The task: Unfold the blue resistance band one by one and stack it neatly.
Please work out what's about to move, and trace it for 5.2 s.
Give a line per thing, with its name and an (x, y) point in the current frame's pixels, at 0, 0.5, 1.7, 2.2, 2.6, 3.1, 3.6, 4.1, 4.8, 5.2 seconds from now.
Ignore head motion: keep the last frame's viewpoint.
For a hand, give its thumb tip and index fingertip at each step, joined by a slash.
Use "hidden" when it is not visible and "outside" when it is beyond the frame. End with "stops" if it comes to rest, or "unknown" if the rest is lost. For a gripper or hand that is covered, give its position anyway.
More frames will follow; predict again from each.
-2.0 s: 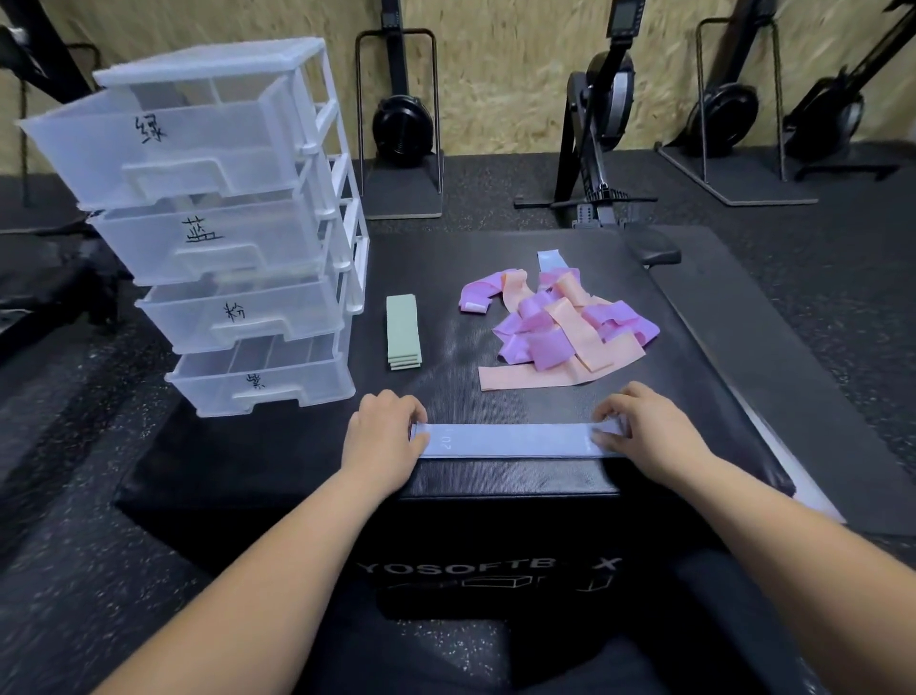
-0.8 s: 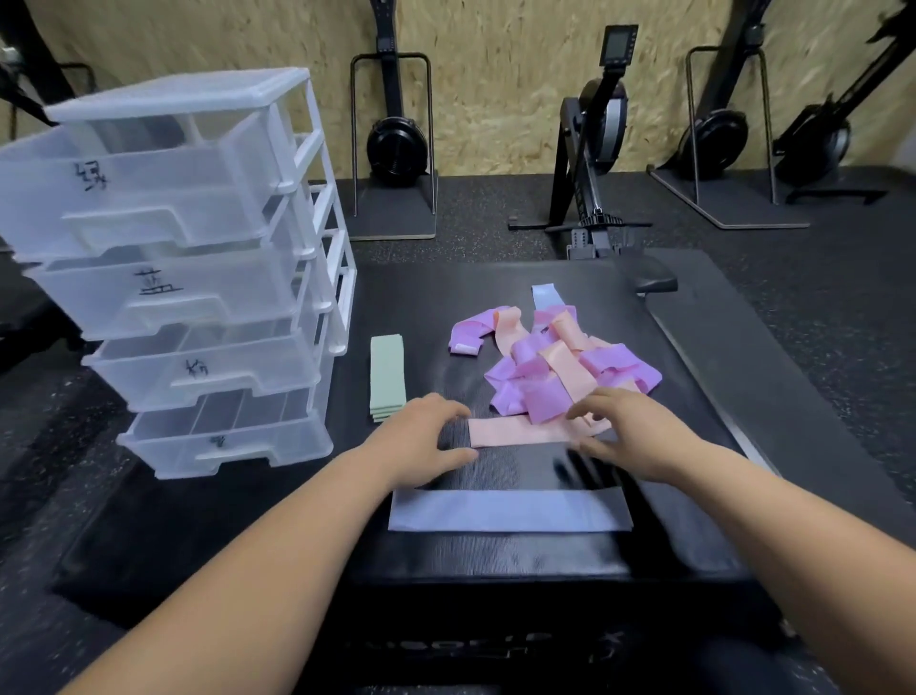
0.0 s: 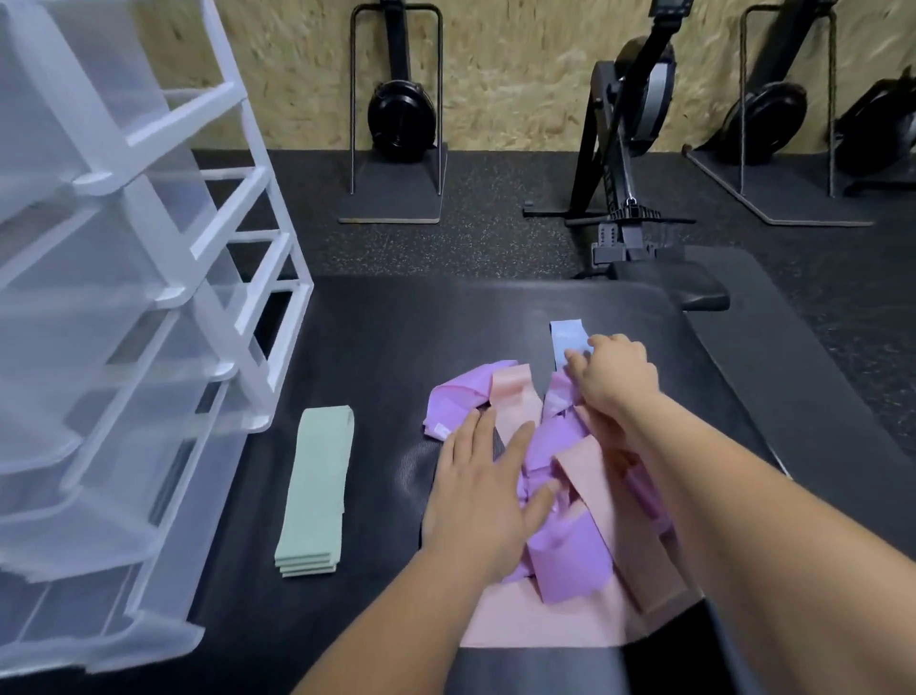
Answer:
blue resistance band: (568, 341) (548, 352) (593, 549) outside outside outside outside outside stops
left hand: (550, 479)/(526, 417) (551, 479)/(515, 421) (510, 428)/(508, 412) (497, 679)/(482, 686) (310, 672)/(292, 679) outside outside outside outside/(416, 673) outside/(499, 514)
right hand: (575, 354)/(593, 354) (569, 361)/(568, 364) (625, 489)/(587, 461) outside outside outside outside outside outside/(611, 681) (568, 618)/(560, 472)

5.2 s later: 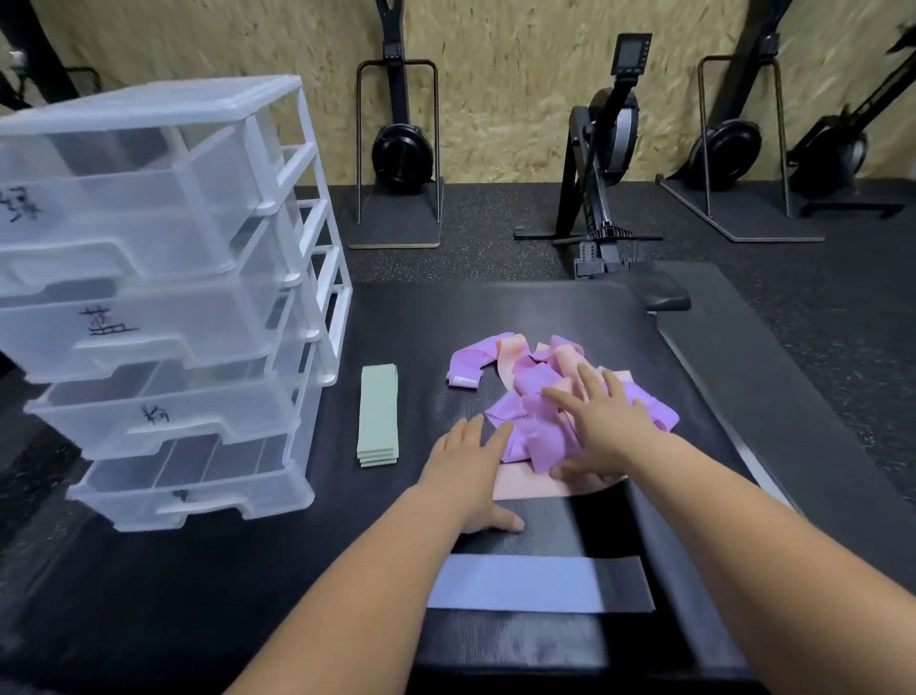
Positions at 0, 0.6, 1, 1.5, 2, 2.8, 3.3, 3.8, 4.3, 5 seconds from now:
stack of blue resistance bands: (532, 585) (532, 585) (532, 585) (532, 585) (560, 590) (555, 588) (504, 589) (434, 558) (401, 573) (416, 581)
blue resistance band: (532, 582) (532, 582) (532, 582) (532, 582) (560, 588) (555, 586) hidden hidden hidden hidden
bunch of pink and purple bands: (552, 404) (568, 366) (565, 393) stops
left hand: (521, 521)/(506, 417) (523, 522)/(491, 407) (527, 518)/(509, 443) (549, 614)/(547, 549) (572, 610)/(575, 559) (571, 613)/(568, 566) (520, 553)/(515, 544) (392, 526)/(394, 507) (344, 564)/(338, 535) (404, 610)/(405, 562)
right hand: (553, 477)/(546, 392) (593, 338)/(578, 317) (601, 461)/(587, 403) (619, 634)/(601, 577) (628, 588)/(619, 543) (627, 591)/(632, 552) (537, 597)/(536, 524) (474, 608)/(463, 514) (447, 613)/(440, 559) (440, 603)/(440, 560)

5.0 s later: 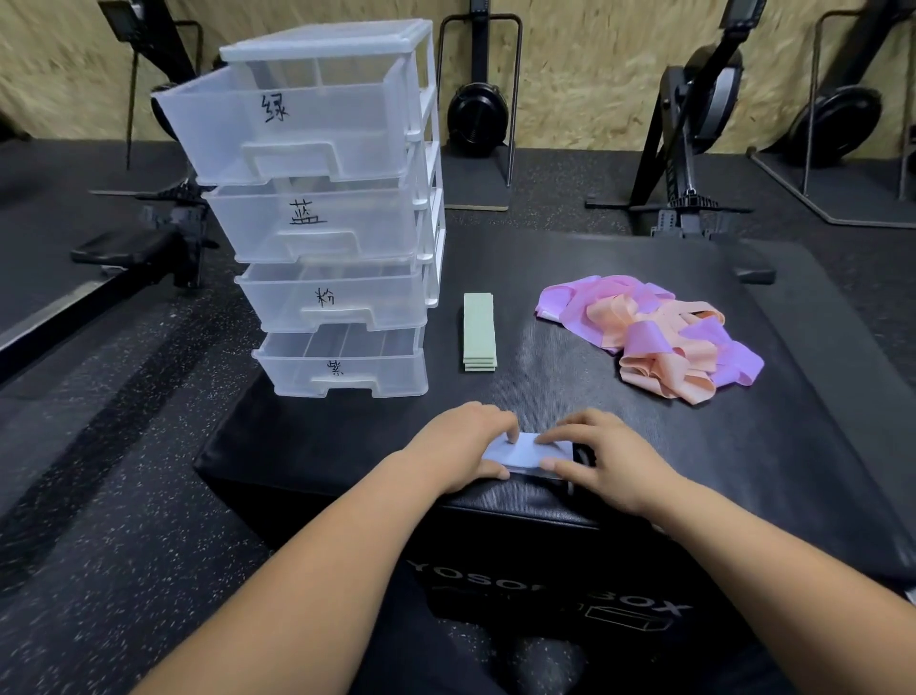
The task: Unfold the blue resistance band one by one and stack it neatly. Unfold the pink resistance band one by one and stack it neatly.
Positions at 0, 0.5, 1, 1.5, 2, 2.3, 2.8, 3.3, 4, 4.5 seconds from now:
stack of blue resistance bands: (521, 451) (523, 442) (545, 382) (534, 355) (537, 358) (538, 334) (534, 349) stops
pink resistance band: hidden hidden hidden hidden hidden hidden (652, 366) (658, 360) (710, 314) (706, 384)
left hand: (511, 470)/(512, 436) (524, 469)/(508, 439) (535, 377)/(517, 367) (521, 342)/(521, 315) (529, 342)/(528, 333) (556, 353)/(554, 333) (620, 398)/(615, 364) (653, 428)/(626, 353) (676, 309)/(688, 286) (648, 311)/(668, 303)
right hand: (544, 466)/(540, 440) (548, 448)/(555, 414) (561, 343)/(549, 305) (539, 322)/(528, 292) (542, 331)/(536, 319) (597, 356)/(586, 340) (671, 372)/(673, 373) (670, 355)/(678, 345) (735, 249)/(734, 259) (760, 343)/(756, 340)

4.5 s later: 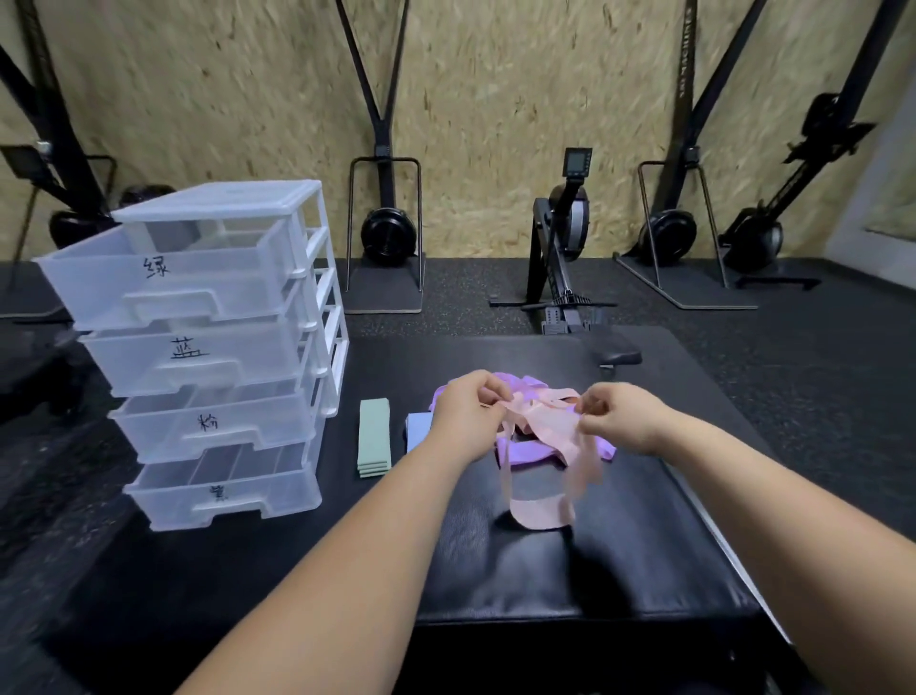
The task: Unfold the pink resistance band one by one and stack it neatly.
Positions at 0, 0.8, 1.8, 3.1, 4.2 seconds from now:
pink resistance band: (551, 466) (463, 480) (497, 542) stops
pink resistance band: hidden hidden (553, 439) (549, 423) (547, 395)
left hand: (496, 409)/(508, 401) (440, 441)/(451, 422) (406, 537)/(406, 519) (535, 519)/(516, 492) (536, 381)/(523, 351)
right hand: (584, 425)/(582, 424) (459, 414)/(460, 408) (592, 522)/(600, 521) (572, 460)/(580, 464) (532, 343)/(538, 347)

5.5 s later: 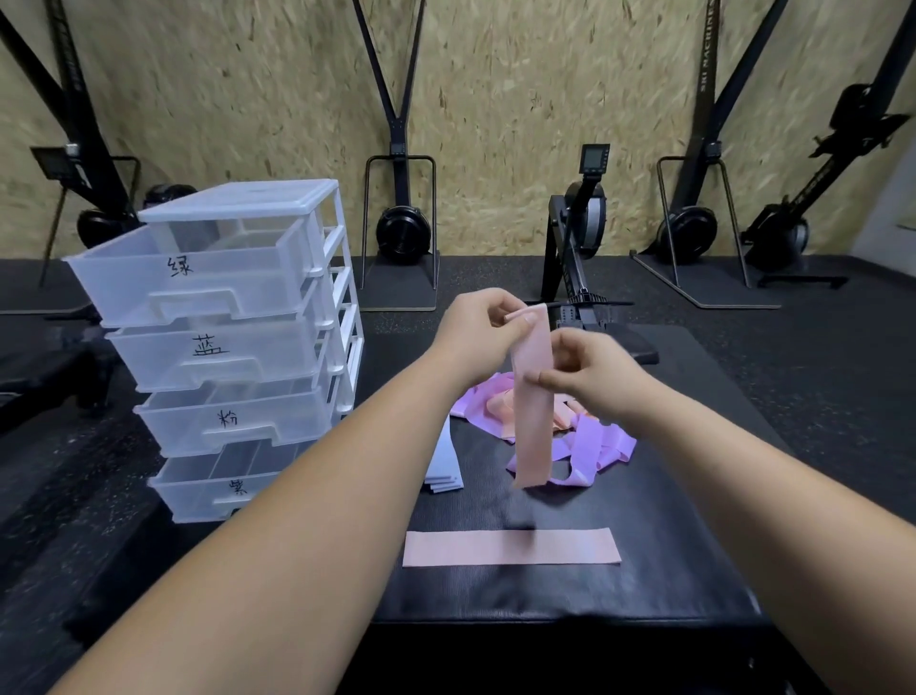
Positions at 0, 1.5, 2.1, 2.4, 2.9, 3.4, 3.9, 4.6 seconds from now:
pink resistance band: (532, 396) (510, 547) stops
pink resistance band: (504, 408) (504, 408) (504, 408) (504, 408) (504, 408) (504, 408) (540, 385) (553, 391)
left hand: (526, 317)/(524, 321) (413, 538)/(412, 531) (428, 562)/(425, 534) (430, 556)/(425, 533) (523, 492)/(516, 461) (531, 507)/(516, 470) (530, 476)/(519, 442) (537, 347)/(526, 324)
right hand: (534, 376)/(535, 363) (601, 545)/(602, 540) (585, 563)/(578, 539) (584, 559)/(579, 537) (561, 466)/(553, 447) (536, 440)/(517, 433) (564, 369)/(561, 363) (563, 316)/(572, 304)

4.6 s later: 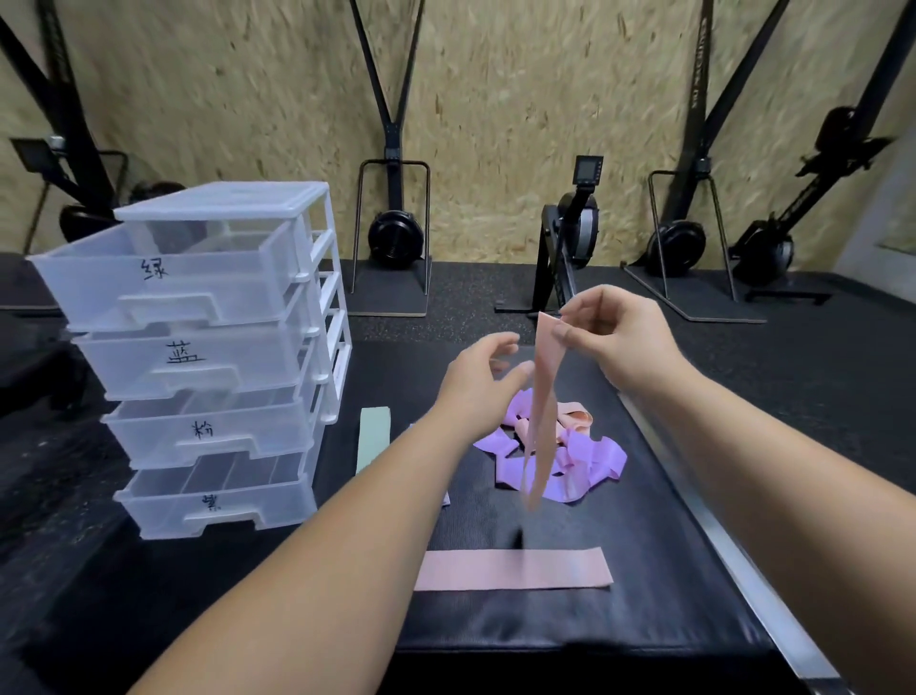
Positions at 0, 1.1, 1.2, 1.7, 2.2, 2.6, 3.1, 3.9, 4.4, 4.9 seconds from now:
pink resistance band: (544, 408) (493, 464) (490, 476) (505, 547) (499, 549) (498, 565) (495, 571) (504, 570) stops
left hand: (529, 363)/(517, 338) (464, 388)/(461, 396) (444, 405)/(442, 412) (400, 493)/(399, 493) (392, 528)/(392, 533) (397, 547)/(401, 547) (409, 583)/(407, 549) (410, 588)/(411, 550) (525, 502)/(522, 468) (539, 509)/(521, 466)
right hand: (556, 332)/(566, 320) (523, 507)/(519, 493) (533, 540)/(525, 519) (576, 584)/(576, 562) (596, 556)/(593, 531) (598, 559)/(597, 523) (580, 593)/(575, 557) (582, 591)/(573, 559) (571, 479)/(568, 459) (539, 458)/(540, 435)

